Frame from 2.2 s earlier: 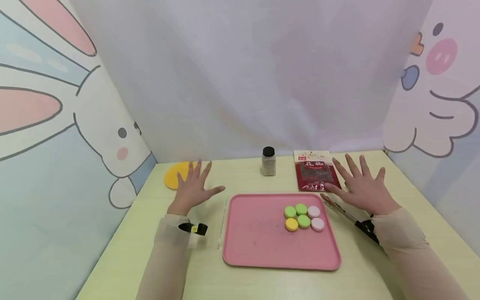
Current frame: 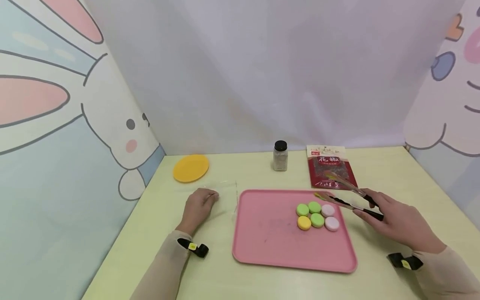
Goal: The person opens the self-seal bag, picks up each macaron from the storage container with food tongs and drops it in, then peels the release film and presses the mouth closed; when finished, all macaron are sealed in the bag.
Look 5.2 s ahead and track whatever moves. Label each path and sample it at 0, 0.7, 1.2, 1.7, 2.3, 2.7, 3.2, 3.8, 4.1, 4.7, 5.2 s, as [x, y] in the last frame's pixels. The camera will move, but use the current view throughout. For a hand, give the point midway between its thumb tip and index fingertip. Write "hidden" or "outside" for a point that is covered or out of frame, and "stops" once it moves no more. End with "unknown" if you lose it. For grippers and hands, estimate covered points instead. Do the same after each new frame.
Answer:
metal food tongs: [354, 200] [346, 209] [345, 208] [342, 207] [333, 204] [332, 203] [332, 198] [312, 194] [303, 192] [269, 198] [269, 197]
clear self-seal bag: [217, 203] [217, 202] [204, 184] [257, 206] [256, 205] [256, 206] [256, 206] [254, 204] [254, 205] [243, 203] [244, 203]
green macaron: [302, 209] [302, 209] [302, 209] [302, 209] [302, 209] [304, 202] [304, 198] [284, 194] [277, 192] [249, 199] [250, 199]
left hand: [217, 198] [213, 193] [192, 180] [255, 196] [253, 195] stops
right hand: [363, 206] [353, 216] [352, 214] [348, 214] [338, 210] [338, 209] [338, 206] [317, 202] [307, 199] [274, 204] [272, 205]

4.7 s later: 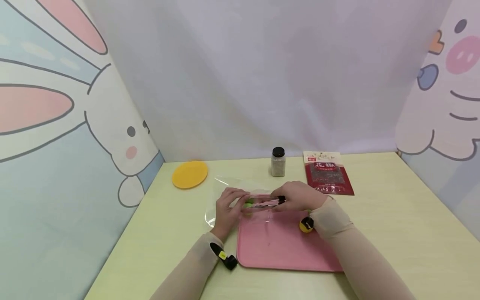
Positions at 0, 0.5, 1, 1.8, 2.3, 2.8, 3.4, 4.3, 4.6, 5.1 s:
metal food tongs: [269, 202] [268, 201] [268, 201] [272, 201] [313, 205] [328, 217] [332, 222] [331, 222] [329, 220] [327, 217]
clear self-seal bag: [244, 207] [244, 207] [245, 207] [250, 206] [252, 208] stops
yellow macaron: [304, 227] [304, 227] [304, 227] [304, 227] [304, 227] [304, 227] [304, 227] [305, 223] [301, 221] [300, 217]
right hand: [273, 208] [272, 208] [272, 206] [277, 206] [313, 210] [338, 225] [344, 231] [341, 231] [336, 229] [334, 227]

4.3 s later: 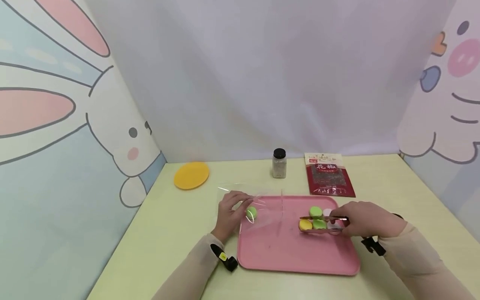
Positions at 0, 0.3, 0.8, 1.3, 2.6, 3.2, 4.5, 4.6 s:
metal food tongs: [331, 224] [329, 222] [327, 219] [325, 217] [284, 207] [282, 206] [287, 207] [287, 207]
yellow macaron: [305, 225] [302, 223] [301, 219] [298, 216] [261, 207] [261, 213] stops
right hand: [341, 233] [337, 231] [335, 229] [330, 229] [289, 217] stops

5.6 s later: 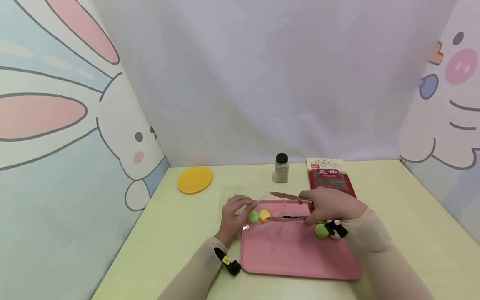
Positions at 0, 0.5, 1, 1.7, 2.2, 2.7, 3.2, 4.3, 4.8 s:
metal food tongs: [299, 209] [327, 208] [347, 213] [344, 214] [342, 212] [342, 211] [341, 213] [338, 212] [315, 213]
green macaron: hidden [318, 215] [318, 215] [318, 215] [317, 211] [317, 210] [317, 210] [313, 208] [292, 210]
right hand: [304, 216] [331, 215] [352, 218] [350, 225] [347, 222] [347, 222] [346, 224] [342, 220] [319, 223]

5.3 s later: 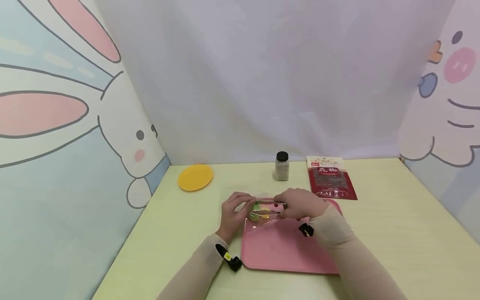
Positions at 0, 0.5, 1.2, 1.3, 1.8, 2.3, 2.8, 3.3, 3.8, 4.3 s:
metal food tongs: [275, 207] [273, 204] [274, 206] [274, 207] [275, 205] [274, 208] [283, 203] [286, 203] [293, 200] [339, 207]
right hand: [279, 215] [276, 213] [276, 215] [277, 215] [277, 214] [277, 216] [287, 211] [290, 210] [298, 208] [341, 215]

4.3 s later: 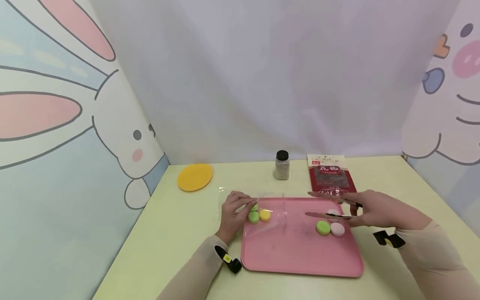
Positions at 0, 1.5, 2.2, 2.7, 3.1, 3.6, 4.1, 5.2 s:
metal food tongs: [341, 208] [345, 223] [344, 220] [342, 219] [343, 218] [346, 220] [333, 214] [274, 207]
green macaron: [323, 227] [319, 223] [318, 219] [316, 217] [321, 220] [321, 221] [308, 213] [256, 209]
right hand: [343, 216] [349, 233] [348, 232] [347, 230] [347, 229] [351, 230] [336, 224] [278, 216]

